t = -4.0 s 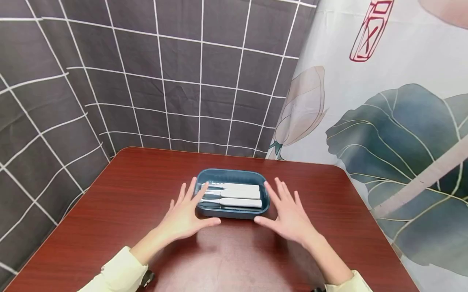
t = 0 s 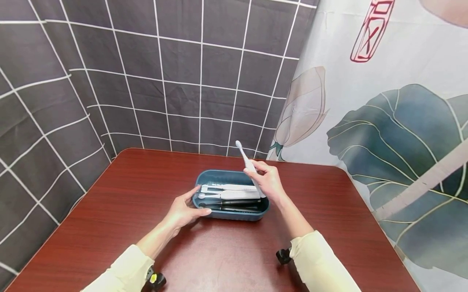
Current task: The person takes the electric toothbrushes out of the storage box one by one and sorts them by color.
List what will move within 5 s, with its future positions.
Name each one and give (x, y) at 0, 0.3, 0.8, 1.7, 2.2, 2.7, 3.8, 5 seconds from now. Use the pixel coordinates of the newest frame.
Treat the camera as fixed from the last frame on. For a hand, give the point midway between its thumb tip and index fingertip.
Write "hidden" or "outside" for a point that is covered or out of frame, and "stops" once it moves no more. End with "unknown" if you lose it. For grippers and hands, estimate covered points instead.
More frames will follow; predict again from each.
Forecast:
white electric toothbrush: (251, 169) (272, 162) (305, 164) (301, 167) stops
right hand: (248, 167) (270, 157) (306, 156) (306, 161) (303, 161) (302, 161) (317, 160) (227, 194)

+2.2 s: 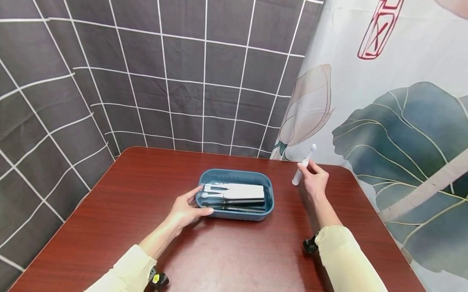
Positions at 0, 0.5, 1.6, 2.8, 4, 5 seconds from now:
white electric toothbrush: (238, 195) (238, 195) (238, 195) (235, 196) (236, 198) (265, 170)
right hand: (307, 161) (307, 161) (322, 160) (230, 194) (230, 197) (265, 166)

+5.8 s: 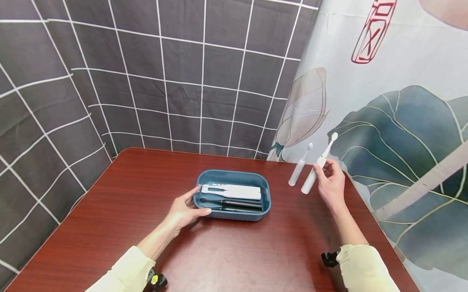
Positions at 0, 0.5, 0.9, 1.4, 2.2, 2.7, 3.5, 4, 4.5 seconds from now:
white electric toothbrush: (318, 166) (317, 168) (312, 168) (310, 168) stops
right hand: (322, 164) (322, 166) (317, 165) (313, 165) (311, 165) (312, 166) (287, 163) (247, 177) (231, 187)

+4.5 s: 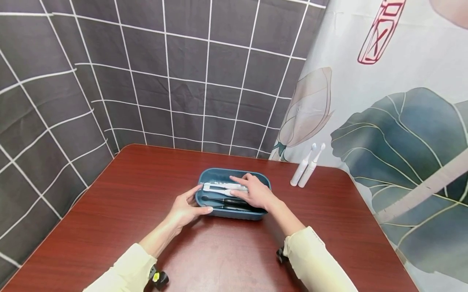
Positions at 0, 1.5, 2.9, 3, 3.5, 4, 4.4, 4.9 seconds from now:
white electric toothbrush: (235, 192) (235, 190) (300, 170) (308, 170) (329, 171) (326, 172) (324, 171) (321, 170)
right hand: (233, 186) (230, 191) (305, 166) (312, 166) (336, 167) (333, 167) (330, 167) (328, 165)

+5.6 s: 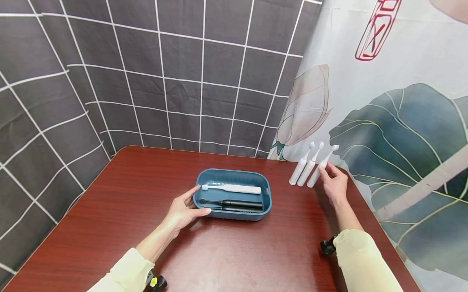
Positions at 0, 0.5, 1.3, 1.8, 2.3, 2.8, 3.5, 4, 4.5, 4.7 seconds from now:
white electric toothbrush: (235, 188) (235, 188) (235, 188) (235, 188) (234, 188) (234, 189) (236, 181) (259, 164) (291, 168) (305, 170)
right hand: (327, 164) (330, 165) (282, 167) (240, 180) (232, 185) (230, 190) (234, 182) (260, 166) (292, 170) (306, 171)

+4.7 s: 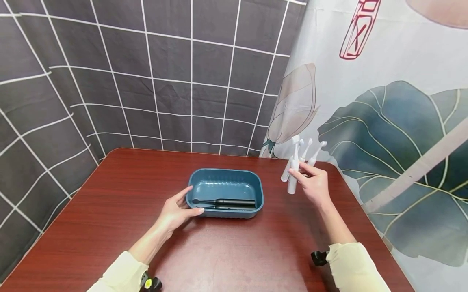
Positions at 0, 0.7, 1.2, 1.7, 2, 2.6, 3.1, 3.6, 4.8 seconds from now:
white electric toothbrush: (295, 166) (328, 167) (328, 169) (324, 167) stops
right hand: (296, 167) (332, 165) (332, 166) (328, 164) (327, 164) (326, 165) (326, 166) (335, 167) (233, 182)

